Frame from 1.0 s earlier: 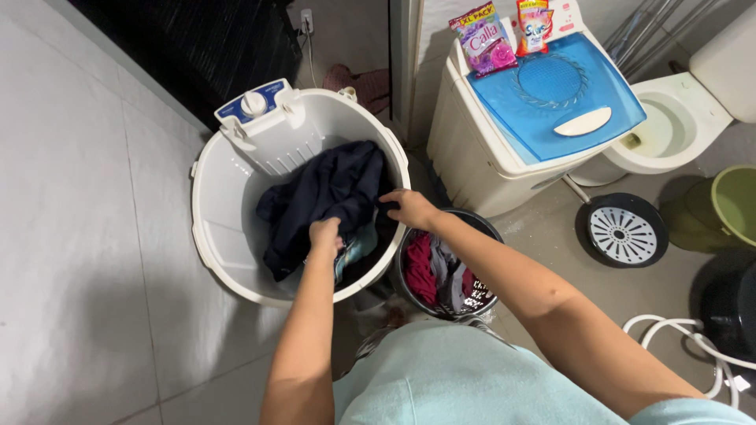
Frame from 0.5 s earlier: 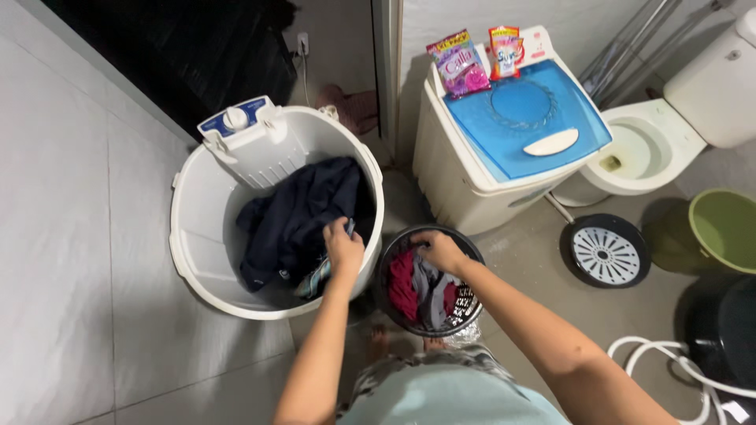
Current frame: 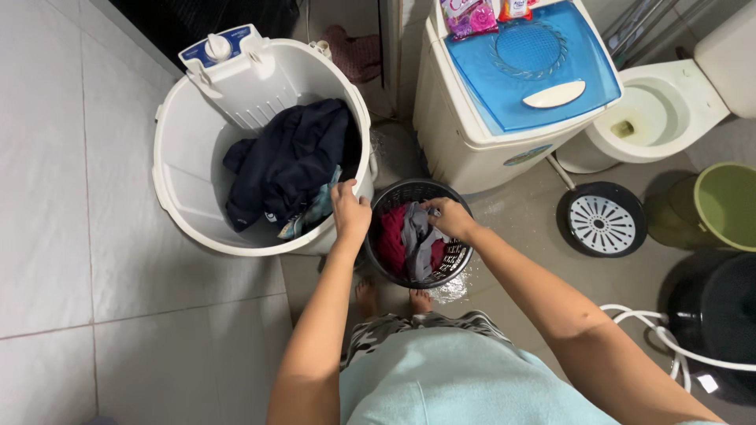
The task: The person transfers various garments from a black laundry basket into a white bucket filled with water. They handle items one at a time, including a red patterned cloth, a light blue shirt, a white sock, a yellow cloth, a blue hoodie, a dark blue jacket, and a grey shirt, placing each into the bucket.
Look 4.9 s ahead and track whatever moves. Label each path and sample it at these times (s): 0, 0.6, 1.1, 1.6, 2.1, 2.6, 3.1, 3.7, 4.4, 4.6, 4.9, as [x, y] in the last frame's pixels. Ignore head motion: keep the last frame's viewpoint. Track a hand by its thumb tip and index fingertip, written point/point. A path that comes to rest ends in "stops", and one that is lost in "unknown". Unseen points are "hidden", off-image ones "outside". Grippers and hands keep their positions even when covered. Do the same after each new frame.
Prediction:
grey trousers with white lining: [419, 238] [419, 238] [415, 225] [409, 225] [419, 235] [411, 206] [387, 161] [397, 193] [369, 189] [370, 182] [378, 162]
left hand: [363, 194]/[354, 178] [380, 197]/[378, 183] [394, 218]/[395, 204] [392, 223]/[393, 207] [408, 227]/[405, 176] [394, 183]/[394, 172] [348, 130]/[341, 106] [347, 170]/[320, 106] [374, 129]/[346, 111] [351, 122]/[314, 104] [307, 118]/[250, 104]
right hand: [429, 217]/[423, 203] [423, 222]/[420, 209] [406, 240]/[415, 209] [404, 220]/[405, 214] [411, 204]/[406, 189] [436, 171]/[436, 144] [417, 193]/[428, 177] [392, 147]/[389, 120] [383, 212]/[400, 143] [387, 194]/[403, 144] [391, 155]/[412, 122]

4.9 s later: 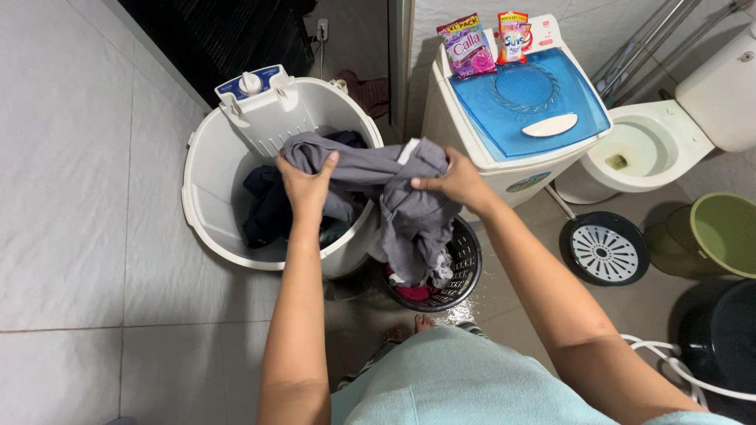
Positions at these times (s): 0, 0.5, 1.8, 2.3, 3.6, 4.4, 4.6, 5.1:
grey trousers with white lining: [396, 195] [401, 191] [397, 182] [376, 178] [340, 141] [346, 103] [342, 104] [319, 86]
left hand: [337, 154]/[284, 143] [405, 199]/[349, 131] [359, 149]/[356, 142] [277, 128]/[278, 122] [222, 113]/[225, 88] [312, 8]/outside outside outside
right hand: [413, 185]/[430, 156] [398, 157]/[416, 135] [430, 163]/[428, 164] [433, 146]/[441, 129] [447, 85]/[452, 77] [393, 137]/[397, 77] [386, 181]/[388, 160] [351, 162]/[354, 139]

